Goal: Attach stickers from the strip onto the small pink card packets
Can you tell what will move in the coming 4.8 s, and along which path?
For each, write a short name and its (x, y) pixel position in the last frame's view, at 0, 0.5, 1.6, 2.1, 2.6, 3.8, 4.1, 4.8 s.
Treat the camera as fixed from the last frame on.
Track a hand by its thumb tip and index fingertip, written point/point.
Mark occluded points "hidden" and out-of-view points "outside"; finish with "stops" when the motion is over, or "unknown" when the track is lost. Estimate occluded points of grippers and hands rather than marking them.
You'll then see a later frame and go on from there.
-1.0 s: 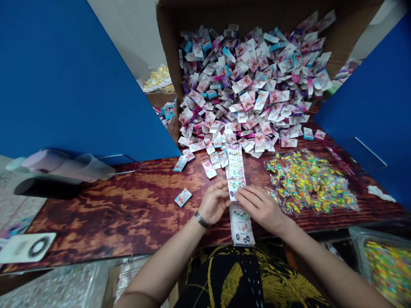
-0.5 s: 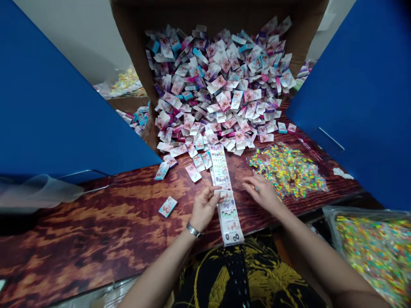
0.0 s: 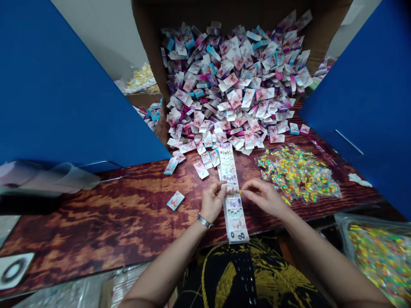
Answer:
pink card packet: (201, 169) (203, 173) (212, 200) (221, 196) (227, 193) (227, 193) (225, 194) (223, 193)
small clear bag of beads: (235, 191) (234, 184) (224, 189) (227, 186) hidden hidden hidden hidden
left hand: (228, 188)/(229, 184) (199, 174)/(209, 164) (219, 185)/(224, 187) (226, 196)/(224, 184) (222, 195)/(227, 183) (229, 197)/(229, 186) (225, 197)/(226, 184) (225, 198)/(220, 180)
right hand: (245, 190)/(244, 191) (236, 187)/(233, 182) (230, 187)/(226, 186) (229, 189)/(233, 186) (231, 192)/(232, 184) (233, 192)/(230, 188) (229, 191)/(226, 188) (230, 191)/(225, 188)

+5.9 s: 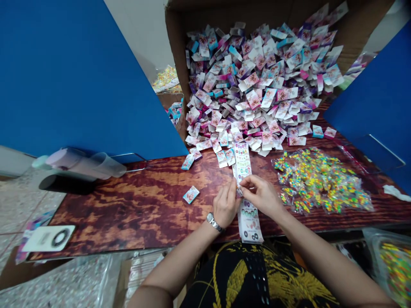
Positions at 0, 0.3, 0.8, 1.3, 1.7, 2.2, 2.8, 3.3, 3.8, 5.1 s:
pink card packet: (239, 190) (239, 187) (241, 189) (237, 192) (205, 197) (196, 205) stops
white sticker strip: (246, 199) (246, 199) (246, 199) (246, 199) (246, 199) (252, 205) (250, 203) (239, 201) (246, 200) (227, 193)
left hand: (239, 195)/(236, 178) (240, 193)/(234, 174) (240, 194)/(236, 176) (235, 194)/(231, 174) (210, 199)/(206, 182) (250, 211)/(251, 218) (254, 207)/(261, 212) (239, 184)/(243, 183) (236, 184)/(248, 185) (231, 172)/(236, 169)
right hand: (244, 187)/(240, 186) (246, 190)/(241, 181) (247, 193)/(245, 183) (242, 198)/(241, 180) (247, 185)/(244, 164) (247, 194)/(241, 176) (249, 189)/(243, 177) (256, 223)/(247, 223) (258, 184)/(251, 180) (249, 216)/(243, 195)

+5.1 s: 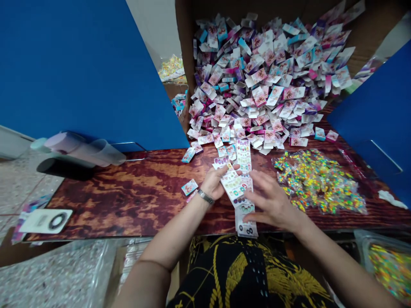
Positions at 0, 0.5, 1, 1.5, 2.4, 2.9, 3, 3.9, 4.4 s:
blue card packet: (188, 155) (188, 155) (188, 155) (188, 155) (188, 155) (188, 155) (188, 155) (210, 165) (228, 179)
white sticker strip: (232, 182) (233, 186) (245, 186) (239, 179) (243, 182) (245, 179) (242, 180) (240, 167) (234, 175)
small clear bag of beads: hidden hidden hidden hidden (286, 163) (246, 176) (242, 176) (240, 168) (232, 177)
left hand: (232, 166)/(237, 164) (235, 169)/(235, 164) (241, 184)/(247, 183) (236, 178)/(241, 177) (243, 180)/(243, 183) (245, 181)/(245, 181) (246, 182)/(244, 183) (207, 159)/(209, 168) (229, 166)/(227, 178)
right hand: (247, 210)/(243, 189) (245, 208)/(236, 206) (251, 173)/(245, 169) (245, 195)/(236, 187) (285, 164)/(284, 157) (246, 184)/(241, 176) (245, 185)/(240, 176) (245, 171)/(244, 171) (238, 178)/(240, 179)

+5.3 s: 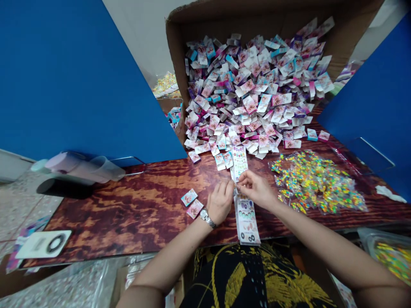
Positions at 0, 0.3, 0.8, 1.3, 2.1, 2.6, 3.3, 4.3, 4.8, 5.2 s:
left hand: (231, 192)/(234, 182) (229, 194)/(232, 184) (230, 195)/(235, 185) (240, 198)/(239, 188) (235, 195)/(236, 183) (234, 193)/(231, 176) (231, 194)/(232, 178) (231, 194)/(230, 178) (235, 198)/(227, 178) (235, 202)/(233, 182)
right hand: (238, 187)/(240, 183) (238, 188)/(242, 181) (239, 187)/(234, 181) (239, 188)/(239, 182) (239, 187)/(235, 185) (240, 191)/(233, 182) (239, 192)/(235, 180) (238, 197)/(237, 179) (239, 193)/(235, 188) (239, 199)/(239, 191)

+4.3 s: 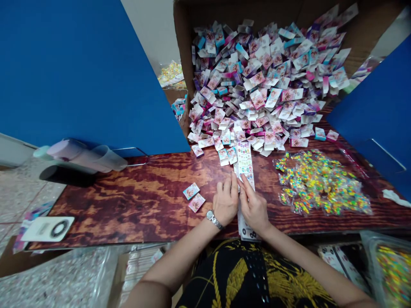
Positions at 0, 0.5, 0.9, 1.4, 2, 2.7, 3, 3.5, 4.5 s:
blue card packet: (239, 187) (237, 188) (239, 191) (241, 198) (241, 198) (231, 196) (179, 185) (183, 200) (183, 200)
blue card packet: (191, 191) (191, 191) (191, 191) (191, 191) (191, 191) (191, 191) (175, 180) stops
white sticker strip: (247, 174) (247, 174) (247, 174) (247, 174) (247, 174) (247, 174) (247, 174) (247, 174) (250, 189)
left hand: (234, 190)/(235, 173) (239, 194)/(232, 173) (239, 199)/(238, 178) (240, 204)/(245, 185) (239, 205)/(243, 186) (229, 204)/(225, 183) (197, 198)/(191, 181) (232, 170)/(232, 162) (252, 194)/(253, 181)
right hand: (242, 194)/(242, 175) (243, 190)/(239, 184) (243, 195)/(243, 187) (243, 202)/(238, 186) (240, 199)/(234, 184) (231, 201)/(226, 188) (245, 191)/(242, 174) (256, 187)/(255, 167) (259, 177)/(253, 173)

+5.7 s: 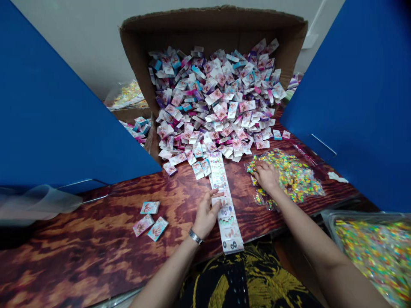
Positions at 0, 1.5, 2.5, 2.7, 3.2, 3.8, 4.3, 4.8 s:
pink card packet: (170, 169) (170, 169) (170, 169) (170, 169) (181, 184) (190, 186) (190, 178) (200, 187)
white sticker strip: (217, 199) (224, 190) (219, 191) (218, 193) (221, 192) (212, 190) (212, 187) (209, 183)
small clear bag of beads: (254, 174) (233, 188) (220, 194) (218, 196) (221, 194) (212, 192) (211, 189) (209, 184)
left hand: (222, 200)/(218, 191) (222, 201)/(227, 193) (216, 196)/(217, 192) (209, 190)/(211, 185) (187, 192)/(186, 187) (189, 192)/(181, 181) (193, 185)/(184, 174) (203, 194)/(198, 181)
right hand: (255, 170)/(255, 168) (233, 192)/(230, 190) (220, 195)/(219, 188) (221, 195)/(220, 191) (226, 196)/(225, 191) (217, 193)/(216, 189) (217, 191)/(216, 187) (211, 183)/(212, 182)

